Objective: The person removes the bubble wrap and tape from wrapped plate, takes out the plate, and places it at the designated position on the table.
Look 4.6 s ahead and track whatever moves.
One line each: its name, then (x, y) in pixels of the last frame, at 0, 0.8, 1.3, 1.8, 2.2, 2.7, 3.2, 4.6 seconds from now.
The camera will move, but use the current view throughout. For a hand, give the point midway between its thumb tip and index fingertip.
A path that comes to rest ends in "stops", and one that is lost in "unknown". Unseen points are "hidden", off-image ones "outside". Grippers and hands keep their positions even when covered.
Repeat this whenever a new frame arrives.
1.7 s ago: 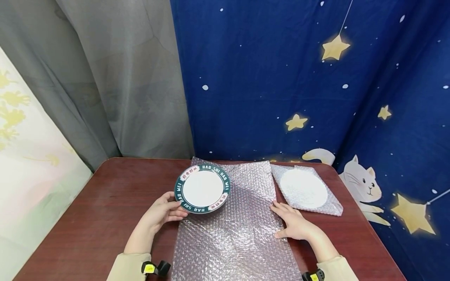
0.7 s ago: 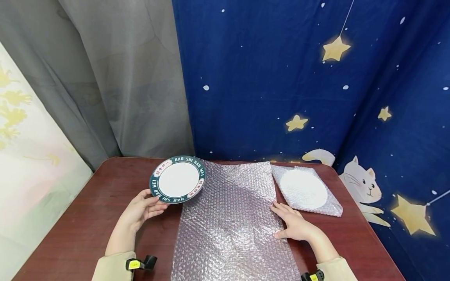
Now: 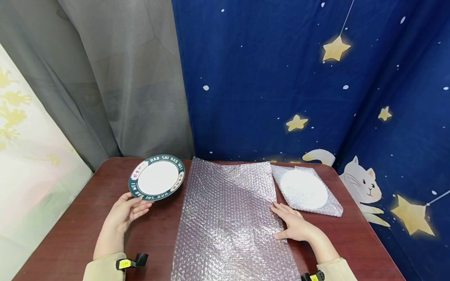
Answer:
white plate with green lettered rim: (157, 178) (144, 181) (142, 184) (142, 187) stops
left hand: (136, 195) (126, 198) (126, 202) (126, 204) (127, 206) (126, 205) (128, 208) (173, 198)

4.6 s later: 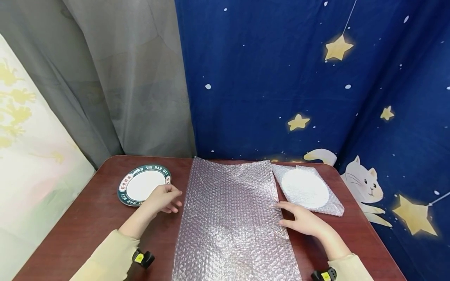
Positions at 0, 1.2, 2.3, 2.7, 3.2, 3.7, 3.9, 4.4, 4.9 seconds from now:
left hand: (176, 195) (216, 176) (244, 170) (255, 172) (265, 178) (273, 184) (276, 187) (279, 190) (284, 193)
right hand: (274, 214) (304, 191) (327, 178) (327, 178) (327, 182) (326, 185) stops

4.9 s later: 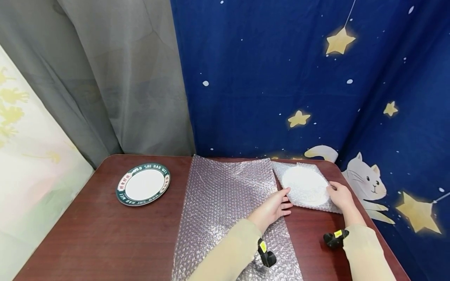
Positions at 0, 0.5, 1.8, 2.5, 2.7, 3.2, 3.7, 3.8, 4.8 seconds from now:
white plate with cloud drawing: (306, 186) (306, 186) (311, 187) (310, 185) (310, 186) (304, 185) (300, 184) (299, 184) (288, 185)
small square bubble wrap sheet: (307, 187) (307, 187) (311, 188) (310, 186) (310, 186) (304, 185) (300, 184) (299, 184) (289, 185)
left hand: (285, 191) (288, 192) (292, 191) (288, 188) (287, 189) (283, 188) (276, 189) (275, 190) (260, 191)
right hand: (327, 185) (327, 186) (332, 191) (332, 188) (331, 187) (326, 184) (323, 182) (323, 182) (314, 183)

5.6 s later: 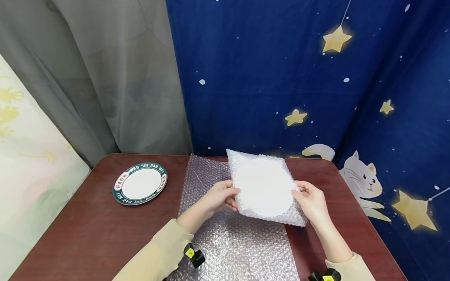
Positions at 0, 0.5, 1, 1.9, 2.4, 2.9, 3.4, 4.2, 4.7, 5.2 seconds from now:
white plate with cloud drawing: (264, 188) (250, 191) (238, 198) (236, 204) stops
small square bubble wrap sheet: (265, 189) (251, 193) (240, 199) (238, 206) stops
left hand: (236, 193) (221, 197) (208, 204) (207, 210) stops
right hand: (289, 187) (274, 192) (262, 200) (258, 207) (259, 208) (256, 206) (253, 209) (252, 212) stops

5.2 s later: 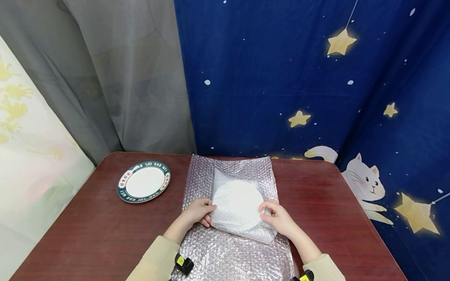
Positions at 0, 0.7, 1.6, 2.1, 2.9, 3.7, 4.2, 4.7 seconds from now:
left hand: (210, 209) (210, 210) (210, 208) (213, 205) (215, 208) (207, 206) (200, 213) (189, 208)
right hand: (256, 214) (260, 211) (259, 211) (259, 211) (259, 211) (258, 216) (263, 214) (273, 211)

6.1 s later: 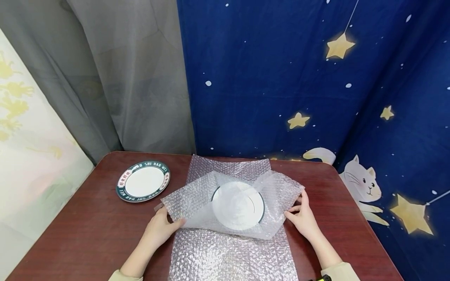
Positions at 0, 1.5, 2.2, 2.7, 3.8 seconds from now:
small square bubble wrap sheet: (236, 208) (231, 216) (231, 216) (231, 215) (231, 212)
left hand: (174, 212) (171, 225) (172, 238) (176, 229) (182, 224)
right hand: (290, 200) (284, 204) (284, 202) (278, 198) (269, 195)

